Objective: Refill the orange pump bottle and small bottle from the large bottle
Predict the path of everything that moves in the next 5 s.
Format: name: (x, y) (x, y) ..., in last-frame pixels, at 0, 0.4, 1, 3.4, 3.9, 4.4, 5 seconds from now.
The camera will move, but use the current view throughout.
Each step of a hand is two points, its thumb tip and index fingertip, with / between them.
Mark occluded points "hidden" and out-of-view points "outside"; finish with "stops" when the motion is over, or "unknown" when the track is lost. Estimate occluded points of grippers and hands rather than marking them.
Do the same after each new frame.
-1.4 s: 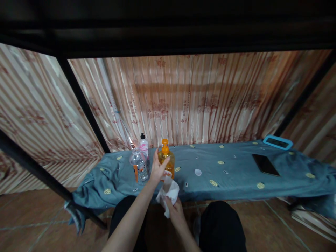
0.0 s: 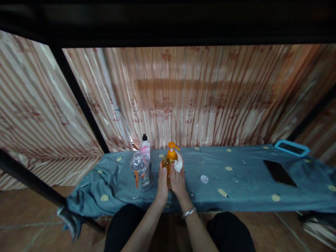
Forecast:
orange pump bottle: (171, 165) (171, 166) (170, 169) (196, 144) (199, 144) stops
white paper tissue: (178, 163) (186, 167) (196, 174) (172, 180) stops

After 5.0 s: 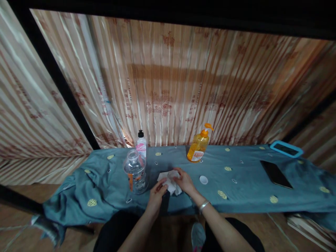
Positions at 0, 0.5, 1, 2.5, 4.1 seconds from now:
white paper tissue: (170, 181) (163, 180) (168, 183) (176, 184) (176, 184)
small pink-labelled bottle: (141, 148) (141, 148) (141, 148) (161, 154) (166, 175)
black bottle cap: (141, 134) (141, 134) (141, 134) (167, 137) (167, 159)
left hand: (168, 185)/(167, 179) (166, 190)/(164, 177) (165, 195)/(166, 183) (164, 186)/(164, 172) (171, 184)/(162, 169)
right hand: (176, 178)/(173, 169) (176, 179)/(172, 171) (179, 181)/(175, 173) (160, 151)/(165, 149) (165, 165)/(166, 156)

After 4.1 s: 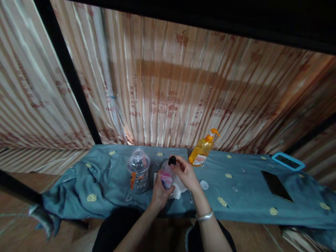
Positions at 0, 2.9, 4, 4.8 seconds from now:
small pink-labelled bottle: (167, 176) (168, 176) (168, 178) (180, 192)
black bottle cap: (172, 161) (182, 156) (195, 188) (198, 193)
left hand: (172, 185)/(163, 170) (173, 187)/(162, 170) (173, 189)/(161, 168) (144, 180)/(122, 165)
right hand: (169, 166)/(171, 157) (180, 160)/(180, 154) (195, 188)/(198, 179) (193, 183)/(193, 176)

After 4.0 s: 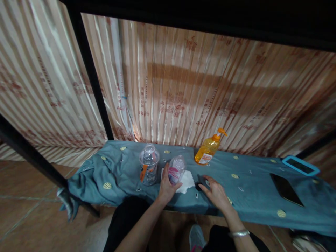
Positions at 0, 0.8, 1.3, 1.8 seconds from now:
small pink-labelled bottle: (176, 171) (189, 177) stops
black bottle cap: (201, 183) (204, 187) (206, 190) (206, 190)
large clear plastic bottle: (149, 165) (147, 162) (144, 166) (171, 183)
left hand: (180, 183)/(168, 164) (153, 172)/(134, 158) (153, 174)/(144, 167) (181, 205)/(169, 187)
right hand: (201, 184)/(203, 176) (200, 177)/(199, 171) (176, 195)/(174, 187) (205, 202)/(180, 194)

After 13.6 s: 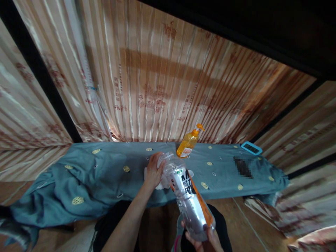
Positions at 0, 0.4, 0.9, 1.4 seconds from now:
large clear plastic bottle: (186, 194) (191, 191) (194, 194) (188, 191)
right hand: (208, 228)/(199, 213) (210, 214)/(196, 201) (213, 220)/(198, 207) (207, 220)/(197, 209)

